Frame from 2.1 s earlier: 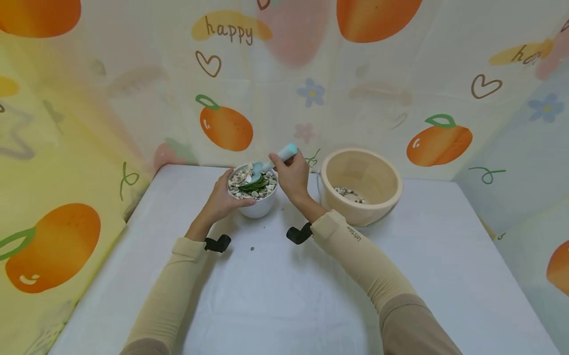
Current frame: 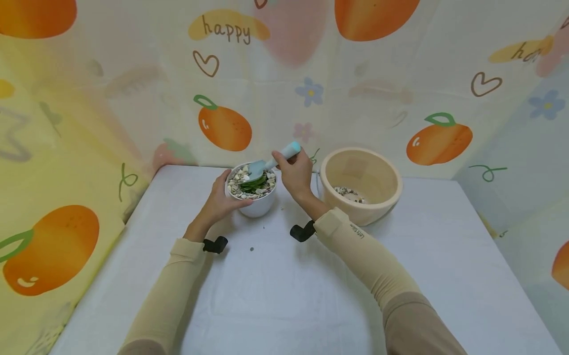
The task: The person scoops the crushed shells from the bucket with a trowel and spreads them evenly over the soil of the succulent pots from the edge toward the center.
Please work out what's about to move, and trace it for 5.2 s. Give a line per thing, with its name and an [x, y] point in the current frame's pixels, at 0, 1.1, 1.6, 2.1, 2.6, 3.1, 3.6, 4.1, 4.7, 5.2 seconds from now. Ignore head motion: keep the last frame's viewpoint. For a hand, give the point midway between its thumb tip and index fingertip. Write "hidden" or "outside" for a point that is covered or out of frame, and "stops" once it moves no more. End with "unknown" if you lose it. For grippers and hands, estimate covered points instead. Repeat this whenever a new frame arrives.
light blue trowel: [269, 164] [274, 162] [273, 163] [271, 162] [270, 160] [273, 157] [276, 155] [291, 151] [312, 153] [342, 149]
right hand: [272, 154] [276, 153] [274, 156] [271, 153] [270, 150] [273, 146] [275, 144] [291, 136] [316, 139] [349, 134]

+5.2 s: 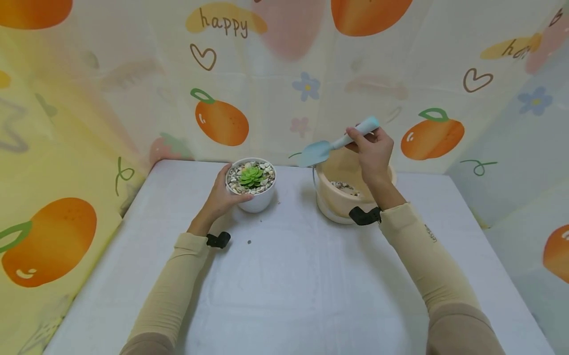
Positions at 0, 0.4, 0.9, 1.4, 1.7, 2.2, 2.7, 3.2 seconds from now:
light blue trowel: [338, 143] [362, 142] [371, 149] [368, 156] [363, 160] [356, 168] [349, 170] [358, 174]
right hand: [344, 128] [369, 128] [378, 135] [372, 140] [365, 147] [353, 156] [344, 160] [361, 161]

